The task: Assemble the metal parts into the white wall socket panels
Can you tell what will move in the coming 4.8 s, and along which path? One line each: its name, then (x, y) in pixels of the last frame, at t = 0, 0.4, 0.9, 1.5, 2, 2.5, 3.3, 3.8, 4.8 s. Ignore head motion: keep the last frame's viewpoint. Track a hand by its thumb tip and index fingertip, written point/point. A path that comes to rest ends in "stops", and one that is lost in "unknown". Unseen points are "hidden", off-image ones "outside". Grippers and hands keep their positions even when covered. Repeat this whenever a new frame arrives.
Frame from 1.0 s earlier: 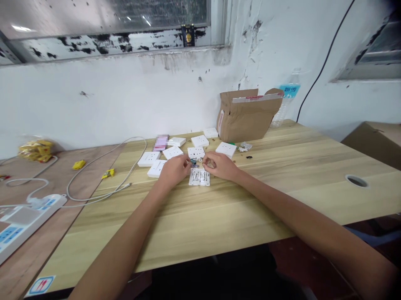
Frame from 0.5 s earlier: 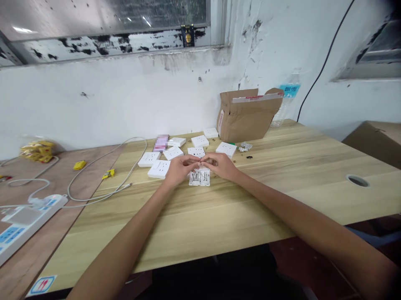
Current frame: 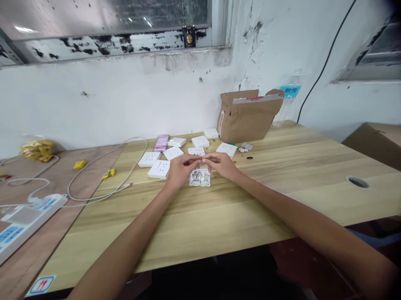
left hand: (202, 161)/(202, 158) (203, 162)/(202, 159) (202, 161)/(202, 160) (202, 162)/(204, 159) (203, 161)/(203, 158) (203, 161)/(203, 158) (201, 162)/(201, 163) (203, 164)/(200, 166) (192, 162)/(191, 166)
right hand: (202, 161)/(201, 163) (202, 163)/(202, 164) (202, 161)/(202, 164) (201, 163)/(204, 162) (202, 163)/(202, 162) (203, 163)/(203, 161) (203, 163)/(203, 164) (204, 163)/(201, 164) (211, 163)/(197, 159)

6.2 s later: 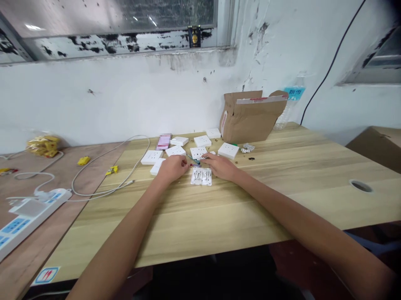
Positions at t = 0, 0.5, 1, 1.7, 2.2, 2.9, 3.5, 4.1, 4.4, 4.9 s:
white plastic socket insert: hidden (208, 155) (204, 156) (205, 163) (204, 161) (200, 155) stops
left hand: (187, 165)/(186, 167) (193, 161)/(195, 157) (203, 164)/(203, 152) (203, 167)/(206, 158) (203, 167)/(206, 157) (200, 164)/(199, 151) (202, 165)/(203, 151) (203, 165)/(205, 151) (203, 165)/(206, 152) (203, 163)/(203, 150)
right hand: (213, 165)/(200, 162) (207, 158)/(205, 155) (202, 158)/(203, 161) (203, 160)/(207, 168) (204, 159)/(202, 164) (205, 159)/(202, 159) (206, 158)/(205, 159) (206, 158)/(206, 159) (206, 157)/(207, 154) (207, 158)/(206, 157)

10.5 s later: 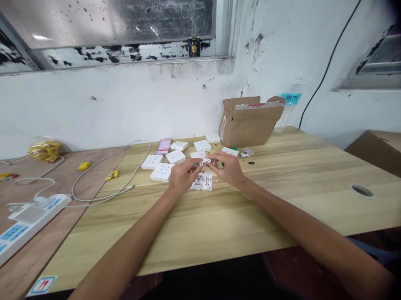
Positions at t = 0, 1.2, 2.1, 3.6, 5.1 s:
left hand: (201, 165)/(202, 161) (201, 165)/(202, 161) (202, 165)/(202, 160) (193, 167)/(197, 166) (206, 176)/(209, 170)
right hand: (209, 162)/(204, 159) (207, 163)/(205, 161) (206, 164)/(205, 161) (217, 159)/(214, 159) (218, 159)/(214, 157)

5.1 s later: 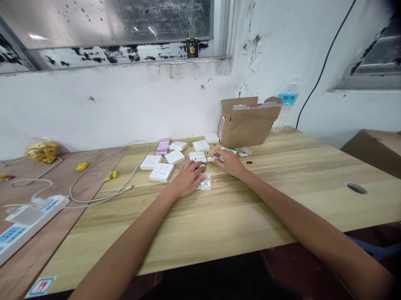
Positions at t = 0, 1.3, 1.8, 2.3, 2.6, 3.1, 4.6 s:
left hand: (205, 175)/(207, 170) (207, 175)/(210, 174) (205, 171)/(206, 172) (200, 167)/(199, 171) stops
right hand: (216, 159)/(212, 157) (212, 158)/(210, 157) (211, 154)/(212, 152) (212, 155)/(213, 153) (215, 158)/(215, 155) (209, 170)/(208, 160) (205, 171)/(199, 161)

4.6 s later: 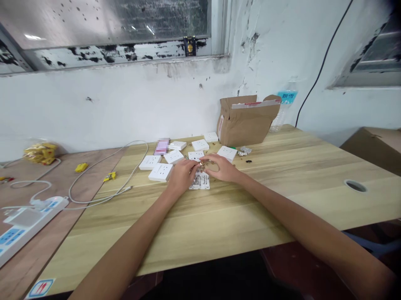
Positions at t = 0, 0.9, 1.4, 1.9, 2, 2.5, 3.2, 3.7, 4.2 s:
small brass contact clip: (202, 164) (201, 163) (202, 161) (203, 162) (205, 162) (210, 156) (205, 160) (204, 162) (202, 164)
left hand: (198, 165)/(199, 168) (198, 165)/(199, 167) (198, 164)/(200, 162) (197, 162)/(198, 164) (196, 162)/(196, 164) (203, 175)/(205, 176) (194, 161)/(195, 156) (198, 163)/(199, 160) (201, 163)/(202, 163)
right hand: (204, 170)/(198, 161) (202, 172)/(199, 155) (203, 169)/(199, 157) (203, 168)/(200, 157) (204, 165)/(202, 155) (208, 157)/(208, 149) (203, 165)/(203, 154) (201, 165)/(204, 154) (201, 167)/(201, 156)

